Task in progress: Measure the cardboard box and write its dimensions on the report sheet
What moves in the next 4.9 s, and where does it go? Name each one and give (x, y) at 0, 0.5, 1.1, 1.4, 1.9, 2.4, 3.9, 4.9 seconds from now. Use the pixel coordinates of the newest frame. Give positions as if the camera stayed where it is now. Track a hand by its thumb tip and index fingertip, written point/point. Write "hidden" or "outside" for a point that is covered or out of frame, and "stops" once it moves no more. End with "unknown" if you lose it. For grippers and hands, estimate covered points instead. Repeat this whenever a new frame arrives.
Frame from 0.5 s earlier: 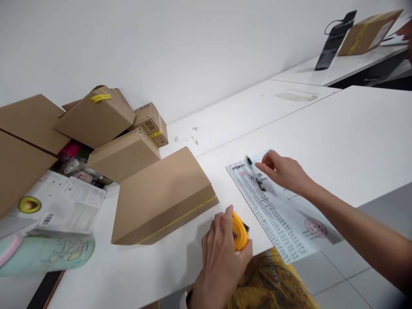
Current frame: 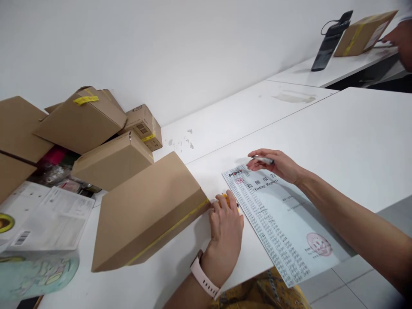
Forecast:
yellow tape measure: (228, 201) (228, 211) stops
pen with black cap: (263, 160) (272, 163) (270, 151) (268, 153) (266, 157) (267, 157) stops
left hand: (238, 215)/(228, 191) (285, 210)/(260, 185) (284, 210)/(260, 183) stops
right hand: (254, 159)/(249, 159) (249, 161)/(248, 165) (249, 166)/(254, 169) (250, 169)/(259, 173) stops

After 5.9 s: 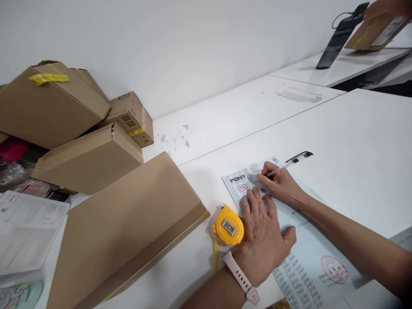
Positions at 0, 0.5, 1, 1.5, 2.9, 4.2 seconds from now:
yellow tape measure: (229, 227) (229, 227) (229, 227) (234, 225) outside outside
pen with black cap: (286, 165) (286, 164) (295, 176) (251, 198) hidden hidden
left hand: (293, 226)/(266, 193) (293, 225)/(266, 193) (293, 226)/(267, 195) (250, 238)/(232, 209) outside/(6, 285) unknown
right hand: (257, 176)/(266, 179) (258, 176)/(266, 179) (261, 171)/(263, 171) (267, 172)/(254, 161) (162, 172)/(183, 183) (118, 170)/(142, 171)

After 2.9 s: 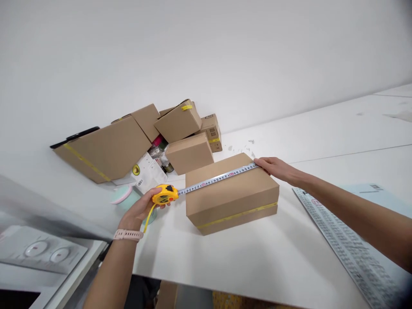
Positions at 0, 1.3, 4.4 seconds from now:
long cardboard box with yellow tape: (230, 194) (230, 194) (244, 187)
yellow tape measure: (165, 195) (250, 255) hidden
left hand: (165, 189)/(171, 191) (246, 252)/(250, 234) unknown
right hand: (251, 160)/(262, 173) (223, 154)/(233, 159) (259, 158)/(239, 156)

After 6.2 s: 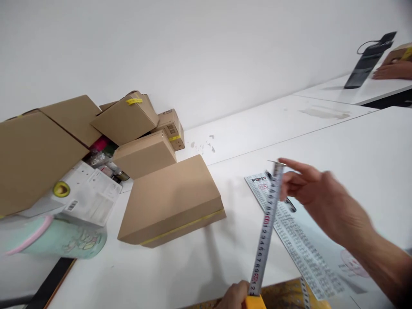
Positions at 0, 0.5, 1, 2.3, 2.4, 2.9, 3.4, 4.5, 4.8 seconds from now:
yellow tape measure: hidden (285, 297) (256, 216) (240, 200) stops
pen with black cap: (282, 192) (282, 192) (282, 191) (308, 168) (306, 168) stops
right hand: (310, 173)/(274, 164) (319, 218)/(317, 222) (270, 180)/(269, 176) (279, 175)/(287, 181) stops

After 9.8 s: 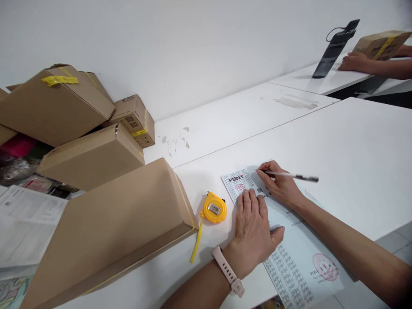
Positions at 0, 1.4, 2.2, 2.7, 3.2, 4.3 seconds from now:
yellow tape measure: (214, 209) outside (23, 251) (22, 254) (12, 263) outside
pen with black cap: (288, 174) (247, 183) stops
right hand: (260, 172)/(261, 173) outside/(230, 299) (147, 189)/(171, 198) unknown

